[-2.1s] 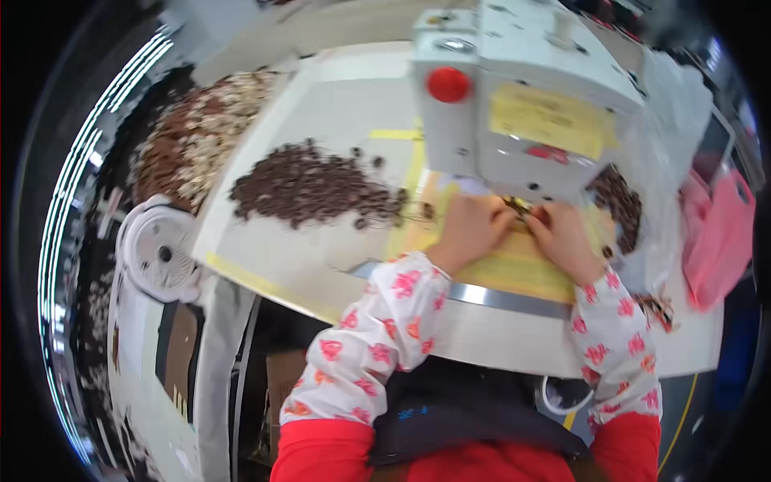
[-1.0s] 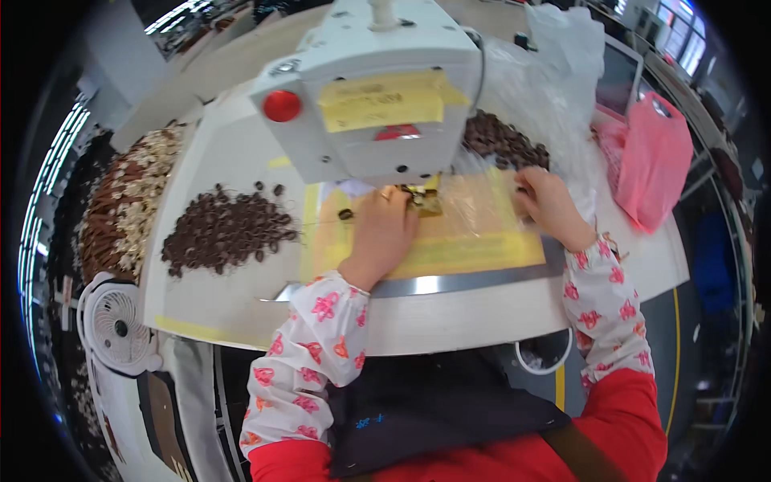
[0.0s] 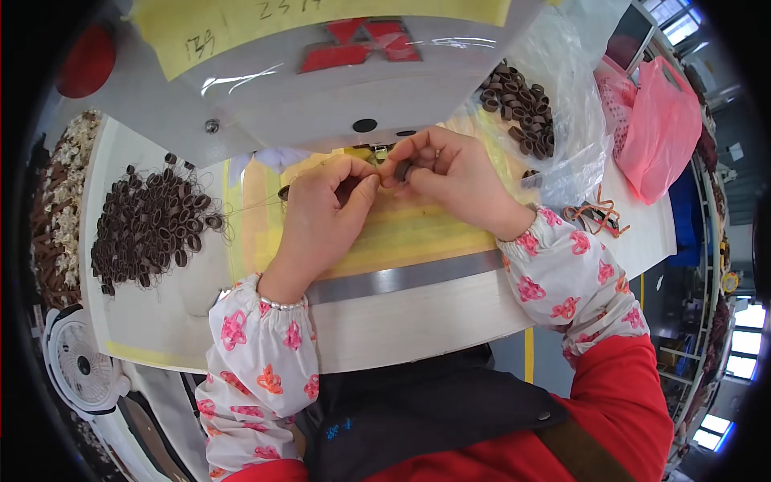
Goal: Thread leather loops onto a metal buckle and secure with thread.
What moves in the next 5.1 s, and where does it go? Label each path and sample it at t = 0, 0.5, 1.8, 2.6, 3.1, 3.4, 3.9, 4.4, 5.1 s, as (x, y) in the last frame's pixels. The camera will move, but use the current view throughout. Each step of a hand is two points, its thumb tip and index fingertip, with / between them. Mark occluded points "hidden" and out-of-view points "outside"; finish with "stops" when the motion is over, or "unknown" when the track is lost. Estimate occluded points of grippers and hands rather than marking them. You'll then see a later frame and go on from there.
brown leather loop: (402, 170) (374, 186) (380, 150) (376, 150) (376, 148) (374, 148) (387, 216) (378, 171) (380, 157)
left hand: (375, 181)/(368, 181) (390, 200)/(382, 175) (371, 155)/(360, 154) (367, 155)/(350, 161) (367, 153)/(351, 158) (355, 153)/(345, 151) (378, 173)/(385, 172) (370, 180)/(364, 172) (367, 159)/(352, 160)
right hand: (409, 174)/(395, 158) (390, 186)/(389, 168) (396, 152)/(400, 146) (398, 150)/(411, 148) (392, 147)/(408, 144) (393, 151)/(409, 146) (389, 225)/(392, 211) (385, 174)/(392, 167) (399, 151)/(403, 149)

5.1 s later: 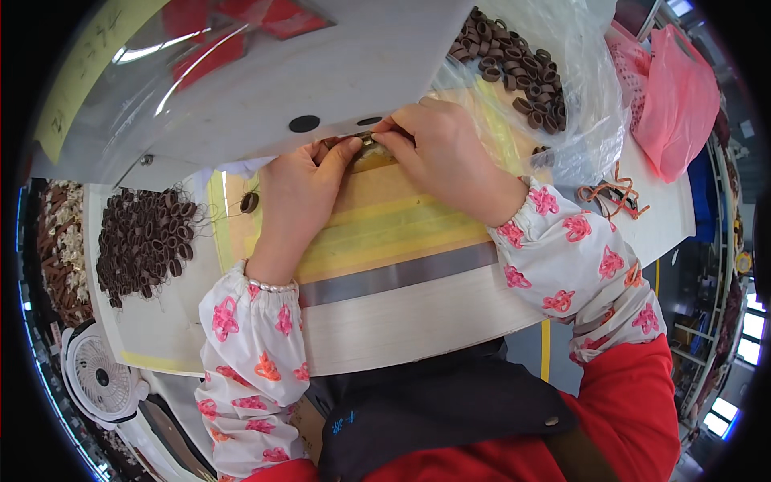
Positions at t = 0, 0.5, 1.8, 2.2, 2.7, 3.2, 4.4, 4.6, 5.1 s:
brown leather loop: (249, 202) (249, 202) (226, 201) (220, 221) stops
brown leather loop: (366, 141) (364, 139) (247, 215) stops
brown leather loop: hidden hidden (523, 100) (416, 113) (376, 152) (346, 174) (365, 135) stops
left hand: (353, 144)/(339, 146) (359, 139)/(338, 161) (304, 188)/(289, 205) (327, 169)/(316, 140) (352, 156)/(337, 158) (366, 178)/(354, 177) (356, 139)/(343, 142) (358, 138)/(339, 142) (357, 140)/(333, 147)
right hand: (385, 133)/(390, 130) (386, 135)/(400, 125) (522, 102)/(526, 92) (423, 123)/(424, 105) (383, 162)/(376, 135) (369, 187)/(359, 166) (381, 132)/(384, 122) (382, 131)/(387, 122) (391, 128)/(399, 127)

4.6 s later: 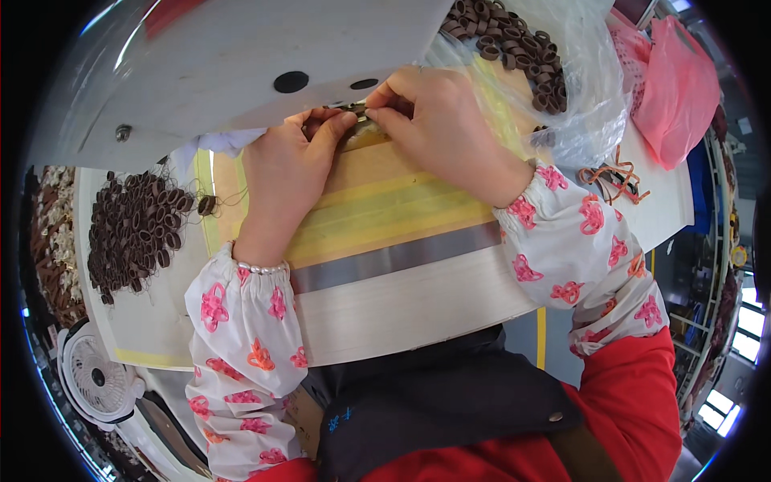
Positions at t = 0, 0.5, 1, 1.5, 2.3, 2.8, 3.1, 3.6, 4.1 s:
brown leather loop: (360, 113) (358, 111) (354, 110) (364, 128) (360, 136) (360, 117) (361, 115) (359, 114) (349, 113)
left hand: (351, 115)/(331, 121) (350, 118)/(325, 127) (343, 114)/(331, 126) (359, 160)/(356, 152) (351, 146)/(350, 132) (352, 122)/(341, 124) (348, 117)/(334, 127) (355, 114)/(333, 132) (341, 117)/(325, 130)
right hand: (376, 108)/(382, 99) (386, 106)/(394, 105) (374, 107)/(390, 100) (371, 133)/(382, 125) (371, 138)/(379, 133) (378, 111)/(382, 105) (377, 107)/(381, 102) (381, 108)/(393, 103) (374, 107)/(384, 101)

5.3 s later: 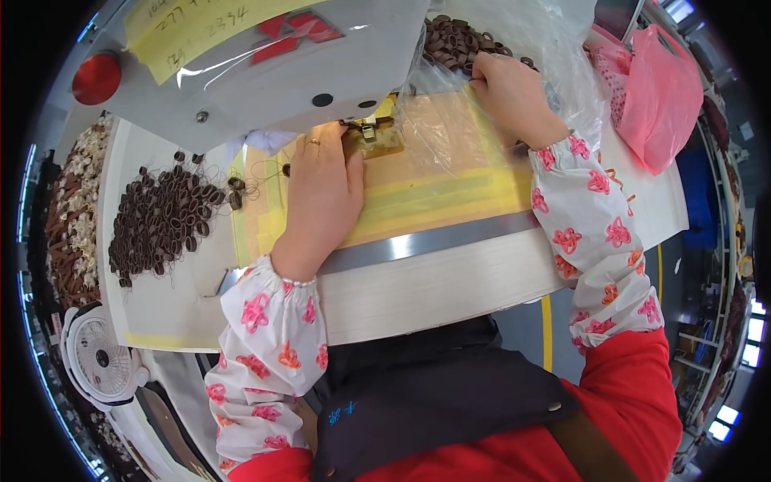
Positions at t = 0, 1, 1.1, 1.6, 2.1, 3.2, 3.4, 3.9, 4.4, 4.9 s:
brown leather loop: hidden (379, 146) (372, 145) (367, 161) (362, 165) (373, 162) (360, 159) (372, 149) (370, 134) (370, 133)
left hand: (353, 153)/(342, 128) (366, 150)/(364, 146) (363, 149)/(362, 150) (351, 149)/(355, 163) (369, 181)/(362, 152) (385, 177)/(370, 160) (372, 168)/(362, 162) (361, 152)/(354, 147) (360, 136)/(350, 140) (361, 134)/(350, 142)
right hand: (479, 80)/(482, 76) (383, 154)/(384, 135) (383, 157)/(382, 140) (375, 167)/(375, 150) (373, 161)/(378, 152) (383, 154)/(385, 144) (380, 159)/(380, 151) (384, 148)/(385, 137) (384, 130)/(388, 126) (384, 128)/(387, 123)

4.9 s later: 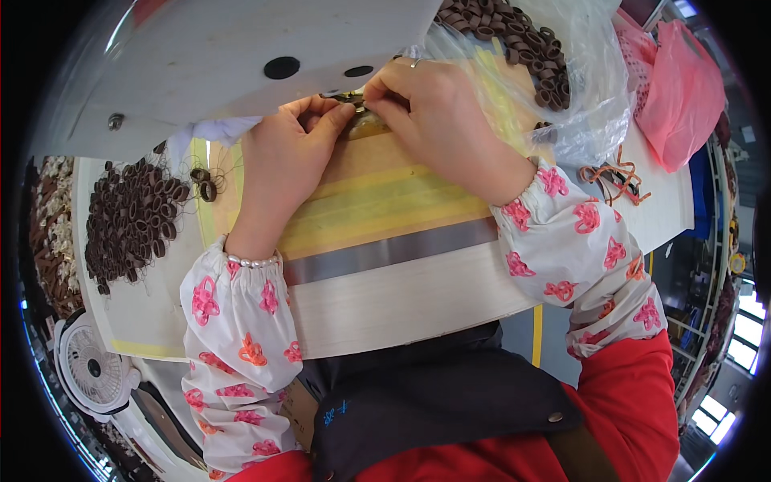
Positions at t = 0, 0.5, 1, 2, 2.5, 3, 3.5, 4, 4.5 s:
brown leather loop: (358, 105) (359, 104) (359, 101) (352, 117) (355, 124) (357, 130) (361, 107) (359, 105) (355, 103)
left hand: (347, 106)/(333, 116) (350, 111)/(329, 120) (345, 106)/(329, 122) (348, 145)/(353, 132) (369, 149)/(361, 155) (346, 141)/(343, 126) (352, 117)/(334, 131) (355, 109)/(336, 121) (348, 108)/(329, 124)
right hand: (375, 99)/(380, 93) (377, 101)/(385, 93) (381, 97)/(394, 92) (372, 117)/(388, 113) (391, 217)/(388, 202) (370, 130)/(384, 123) (384, 105)/(389, 102) (383, 101)/(392, 99) (379, 103)/(393, 94)

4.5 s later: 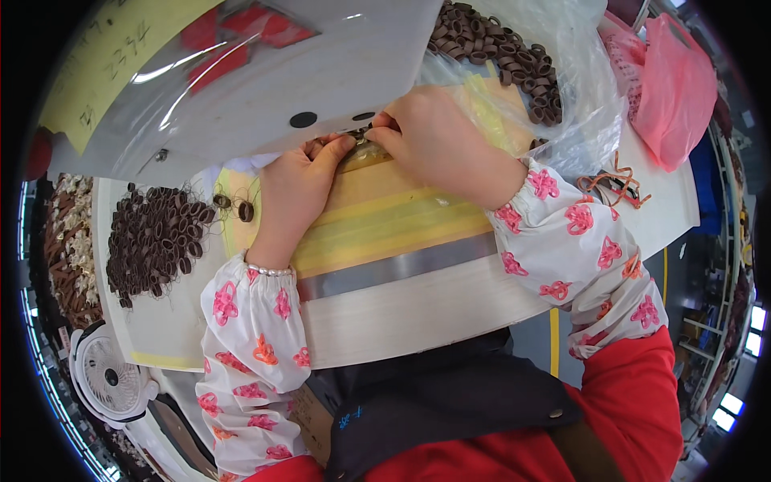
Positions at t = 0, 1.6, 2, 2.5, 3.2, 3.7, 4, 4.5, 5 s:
brown leather loop: (359, 136) (262, 204) (262, 204) (262, 204) (262, 204) (262, 204) (262, 204) hidden hidden
brown leather loop: hidden (385, 141) (394, 146) (378, 154) (392, 170) (383, 162) (373, 157) (370, 165) (348, 174)
left hand: (354, 138)/(338, 154) (359, 156)/(339, 139) (341, 153)/(334, 159) (365, 161)/(360, 166) (392, 184)/(381, 164) (385, 179)/(374, 161) (385, 175)/(371, 149) (376, 182)/(363, 157) (360, 182)/(346, 183)
right hand: (382, 133)/(393, 124) (395, 155)/(390, 144) (382, 154)/(373, 138) (381, 160)/(373, 139) (399, 164)/(386, 132) (392, 152)/(385, 132) (378, 147)/(372, 134) (372, 152)/(368, 142) (376, 175)/(365, 165)

